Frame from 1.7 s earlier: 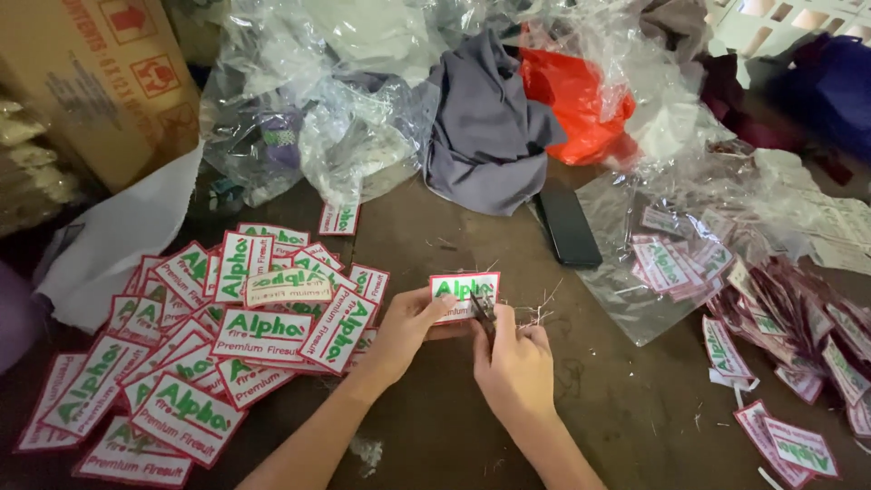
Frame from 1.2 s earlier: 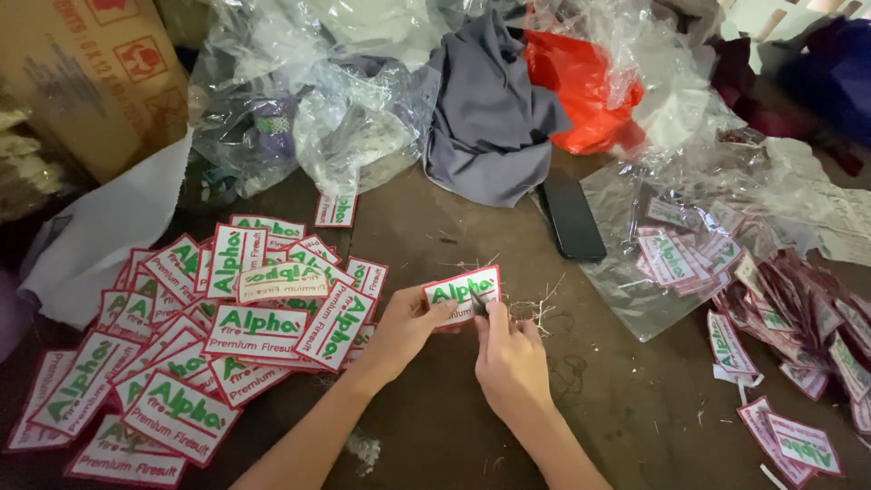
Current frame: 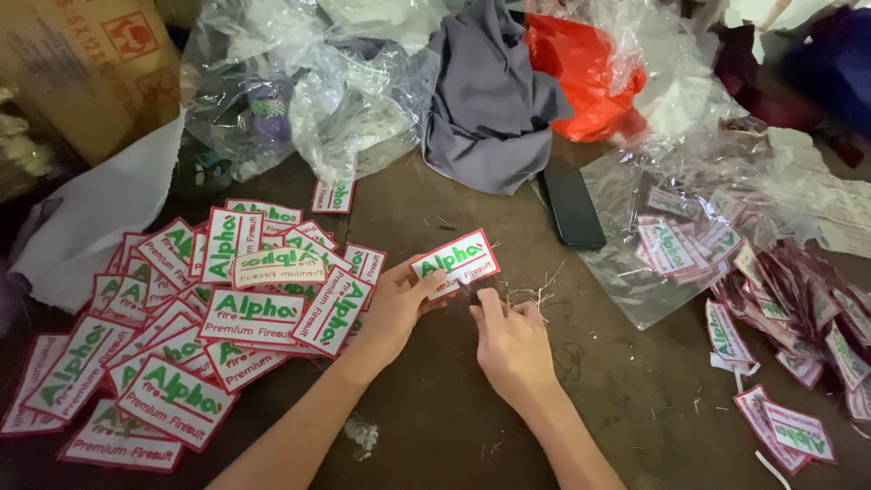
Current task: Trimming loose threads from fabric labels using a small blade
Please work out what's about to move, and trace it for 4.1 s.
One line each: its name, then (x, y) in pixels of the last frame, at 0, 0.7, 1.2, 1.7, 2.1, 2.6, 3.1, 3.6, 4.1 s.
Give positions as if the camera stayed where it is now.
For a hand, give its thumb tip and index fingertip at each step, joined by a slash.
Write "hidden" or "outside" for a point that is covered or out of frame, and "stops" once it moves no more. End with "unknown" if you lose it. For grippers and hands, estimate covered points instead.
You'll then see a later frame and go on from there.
red-bordered Alpha fabric label: (455, 264) (446, 269) (442, 270) (436, 264) (446, 266) (438, 256) stops
small dark thread snips: (474, 297) (505, 282) (501, 282) (487, 287) (490, 288) (487, 291) (482, 288) (479, 290) (491, 287)
left hand: (446, 272)/(454, 266) (440, 269)/(437, 256) (435, 267)/(437, 270) (432, 254)/(432, 258) (462, 285)/(454, 265) (449, 276)/(452, 267) (452, 281)/(454, 273) (453, 278)/(442, 253) (448, 281)/(439, 252)
right hand: (479, 309)/(479, 306) (502, 295)/(513, 285) (503, 292)/(513, 280) (489, 299)/(498, 285) (490, 298)/(499, 282) (493, 301)/(497, 288) (491, 300)/(491, 304) (478, 307)/(488, 300) (487, 301)/(500, 294)

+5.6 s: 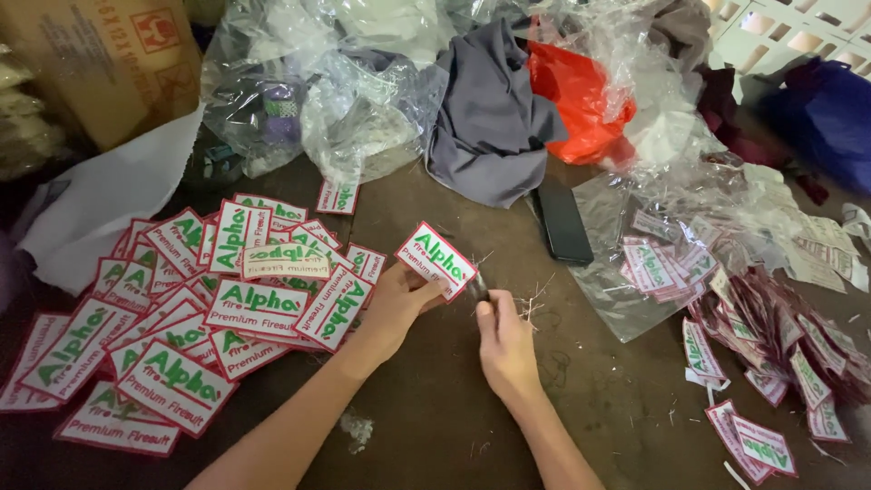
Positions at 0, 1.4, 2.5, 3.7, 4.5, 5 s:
red-bordered Alpha fabric label: (435, 261) (432, 276) (346, 239) (302, 291) stops
red-bordered Alpha fabric label: (701, 351) (701, 351) (701, 351) (692, 336) (695, 329) (696, 324)
small dark thread snips: (480, 289) (479, 294) (521, 284) hidden hidden hidden
left hand: (451, 282)/(439, 256) (454, 293)/(444, 272) (372, 245)/(386, 248) (386, 299)/(445, 275) (412, 303)/(447, 284) (425, 301)/(455, 282)
right hand: (485, 305)/(480, 302) (476, 308)/(485, 303) (522, 294)/(529, 294) (675, 346)/(702, 347) (674, 333)/(685, 334) (677, 327)/(686, 330)

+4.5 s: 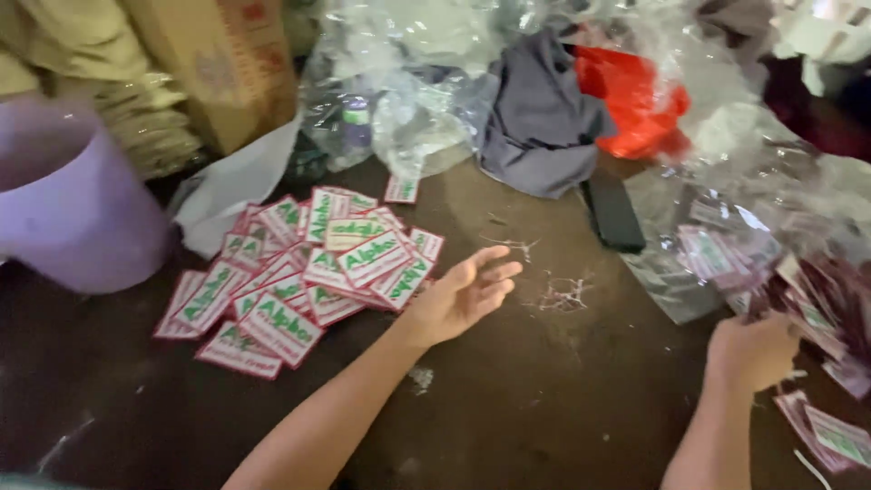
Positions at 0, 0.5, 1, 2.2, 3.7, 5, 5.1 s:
red-bordered Alpha fabric label: (771, 318) (774, 314) (643, 242) (512, 274) (513, 267) (522, 286) (523, 290)
small dark thread snips: hidden hidden (657, 272) (553, 288) (559, 265) (568, 266) (566, 284)
left hand: (473, 264)/(504, 252) (484, 261)/(512, 249) (499, 254)/(518, 261) (502, 259)/(509, 260) (521, 263)/(517, 248) (524, 282)/(528, 265) (529, 288)/(531, 260)
right hand: (747, 323)/(760, 325) (753, 320)/(764, 323) (660, 262)/(659, 251) (531, 287)/(532, 274) (560, 270)/(564, 278) (553, 268)/(570, 256) (541, 282)/(544, 279)

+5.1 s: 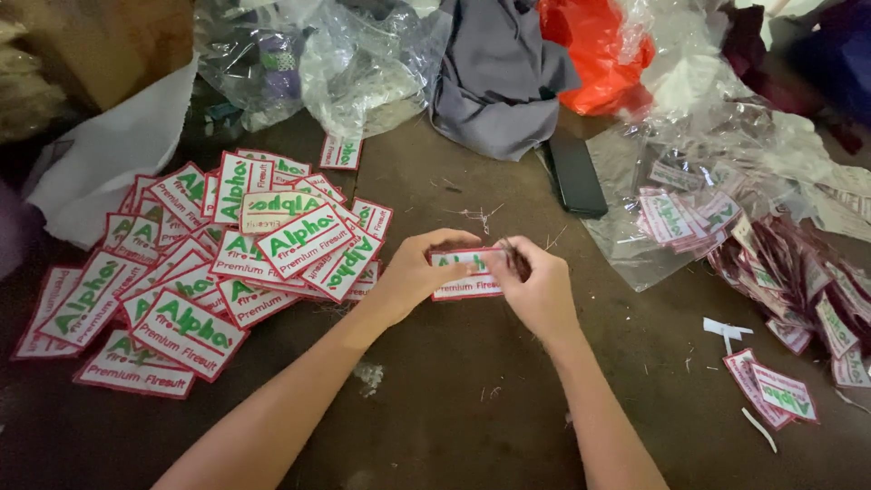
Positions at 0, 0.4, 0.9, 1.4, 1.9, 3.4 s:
red-bordered Alpha fabric label: (470, 274) (491, 246) (491, 241) (495, 239) (490, 233) (456, 219)
small dark thread snips: (516, 260) (535, 251) (480, 252) (480, 248) (490, 244) (492, 244)
left hand: (477, 268)/(478, 235) (454, 238)/(463, 230) (455, 237)/(461, 230) (468, 248)/(469, 231) (463, 243)/(466, 221) (452, 233)/(457, 225)
right hand: (489, 259)/(492, 256) (516, 237)/(522, 253) (479, 268)/(496, 251) (476, 261)/(492, 250) (493, 251)/(498, 250) (485, 257)/(504, 243)

